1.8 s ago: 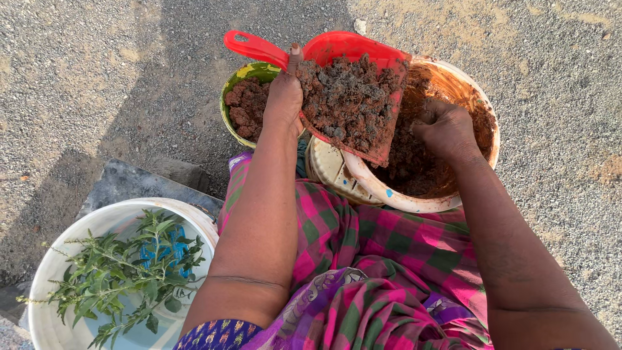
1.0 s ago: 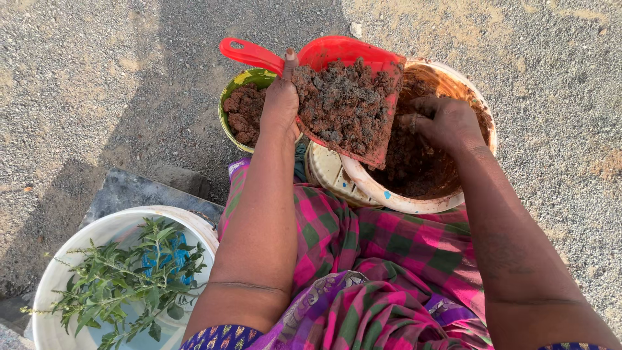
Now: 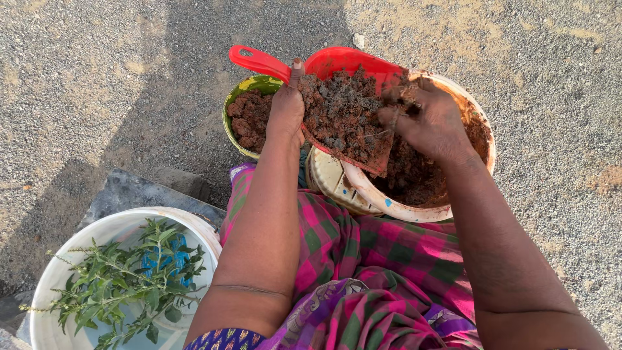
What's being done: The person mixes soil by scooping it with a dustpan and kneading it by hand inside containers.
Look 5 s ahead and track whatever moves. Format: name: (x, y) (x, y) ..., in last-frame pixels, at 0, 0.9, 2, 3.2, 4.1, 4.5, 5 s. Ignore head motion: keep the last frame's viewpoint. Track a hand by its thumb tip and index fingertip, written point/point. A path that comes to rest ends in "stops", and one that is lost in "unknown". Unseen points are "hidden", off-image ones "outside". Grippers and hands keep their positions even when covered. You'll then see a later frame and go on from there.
right hand: (383, 119)/(387, 96) (369, 107)/(379, 83) (438, 108)/(441, 100) (433, 124)/(437, 109) (374, 137)/(385, 108) (416, 134)/(424, 111) (373, 147)/(393, 100)

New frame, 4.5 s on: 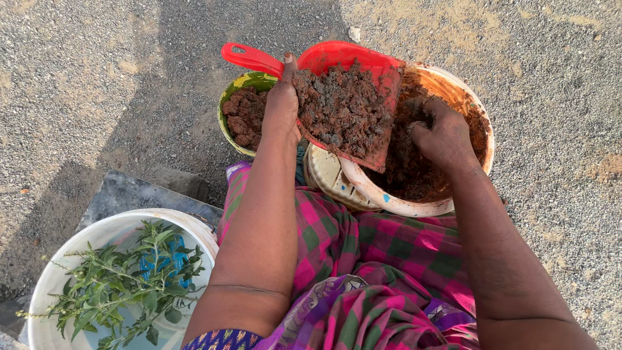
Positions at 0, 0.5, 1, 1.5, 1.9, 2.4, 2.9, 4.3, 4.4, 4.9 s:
left hand: (290, 55)/(291, 68) (294, 57)/(290, 70) (295, 54)/(294, 68) (296, 56)/(293, 70) (301, 60)/(300, 69) (291, 57)/(290, 67) (292, 59)/(290, 67) (286, 54)/(299, 60) (285, 52)/(298, 61) (283, 51)/(302, 57)
right hand: (412, 129)/(420, 105) (370, 143)/(389, 95) (413, 116)/(413, 96) (368, 88)/(365, 66) (396, 121)/(394, 101) (370, 125)/(381, 86) (365, 132)/(372, 98) (339, 142)/(316, 124) (338, 141)/(313, 127) (414, 137)/(393, 127)

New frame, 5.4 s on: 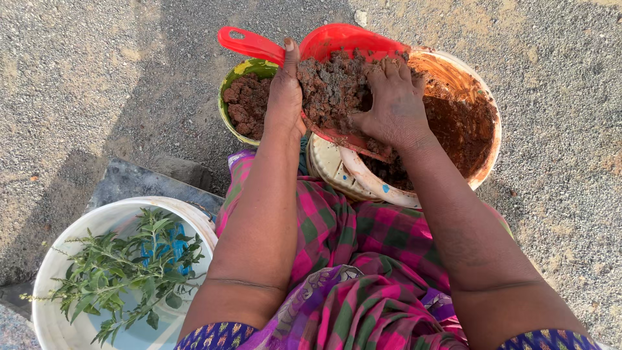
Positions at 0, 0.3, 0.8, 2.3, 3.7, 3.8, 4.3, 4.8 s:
red plastic dustpan: (350, 85) (350, 91) (349, 87) (358, 90) (363, 89) (365, 90) (365, 92) (354, 81)
left hand: (286, 43)/(307, 47) (288, 49)/(305, 53) (286, 45)/(307, 46) (300, 45)/(309, 54) (305, 45)/(312, 50) (307, 46)/(316, 51) (305, 46)/(319, 57) (294, 39)/(308, 46)
right hand: (352, 117)/(371, 63) (356, 120)/(367, 84) (423, 144)/(423, 117) (433, 129)/(426, 110) (374, 117)/(380, 70) (357, 116)/(361, 66) (368, 113)/(369, 76) (423, 148)/(422, 117)

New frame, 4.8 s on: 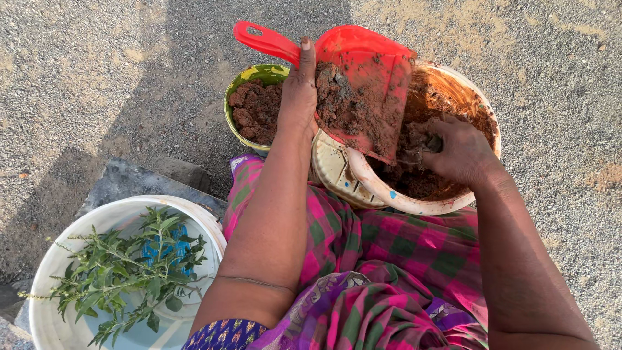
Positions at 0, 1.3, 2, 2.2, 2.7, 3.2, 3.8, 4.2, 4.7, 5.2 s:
red plastic dustpan: (360, 88) (361, 92) (360, 93) (362, 90) (359, 97) (366, 87) (381, 73) (385, 76) (362, 59) (378, 72)
left hand: (305, 45)/(315, 52) (310, 49)/(310, 56) (296, 44)/(320, 50) (297, 43)/(320, 51) (296, 45)/(322, 57) (307, 39)/(324, 51) (331, 23)/(336, 33) (340, 28)/(342, 32) (305, 22)/(304, 17) (333, 28)/(338, 33)
right hand: (424, 155)/(424, 125) (407, 156)/(405, 120) (378, 105)/(376, 69) (346, 113)/(341, 65) (362, 134)/(361, 94) (416, 141)/(420, 102) (420, 123)/(432, 87) (405, 128)/(405, 89) (417, 121)/(420, 104) (364, 88)/(362, 55)

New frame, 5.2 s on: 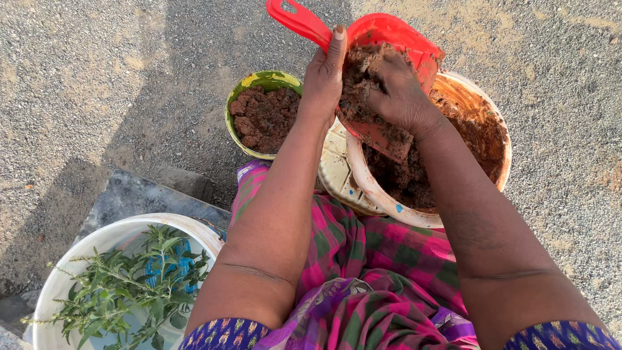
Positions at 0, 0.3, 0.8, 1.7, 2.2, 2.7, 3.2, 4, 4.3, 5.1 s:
red plastic dustpan: (385, 80) (389, 86) (389, 85) (386, 78) (390, 80) (388, 78) (372, 52) (379, 59) (397, 75) (424, 73)
left hand: (338, 36)/(344, 39) (338, 35)/(347, 44) (337, 35)/(343, 44) (339, 34)/(347, 35) (335, 32)/(347, 47) (335, 32)/(344, 42) (304, 28)/(318, 20) (326, 32)/(331, 25) (366, 57)/(368, 55) (410, 77)/(414, 50)
right hand: (370, 96)/(368, 62) (375, 122)/(370, 83) (403, 145)/(397, 106) (361, 87)/(359, 58) (374, 133)/(375, 117) (436, 158)/(437, 139) (430, 143)/(434, 127) (443, 115)/(436, 94) (432, 83)/(429, 54) (430, 82)/(435, 55)

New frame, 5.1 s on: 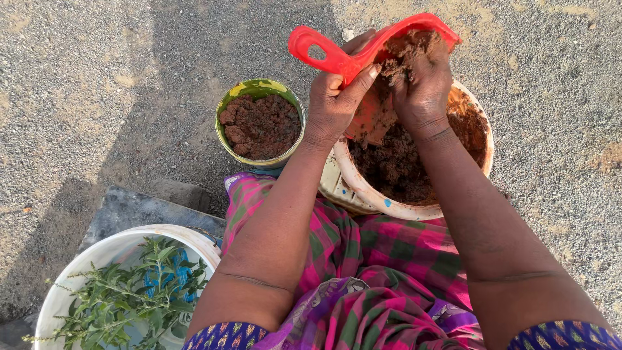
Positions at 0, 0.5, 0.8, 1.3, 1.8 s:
red plastic dustpan: (389, 68) (385, 55) (342, 42) (332, 43) (281, 41)
left hand: (376, 73)/(376, 48) (359, 60)/(356, 35) (304, 36)/(296, 14) (290, 34)/(294, 24) (232, 35)/(231, 23)
right hand: (399, 76)/(400, 49) (397, 129)/(394, 112) (408, 130)/(416, 126) (384, 176)/(360, 158) (404, 145)/(385, 138)

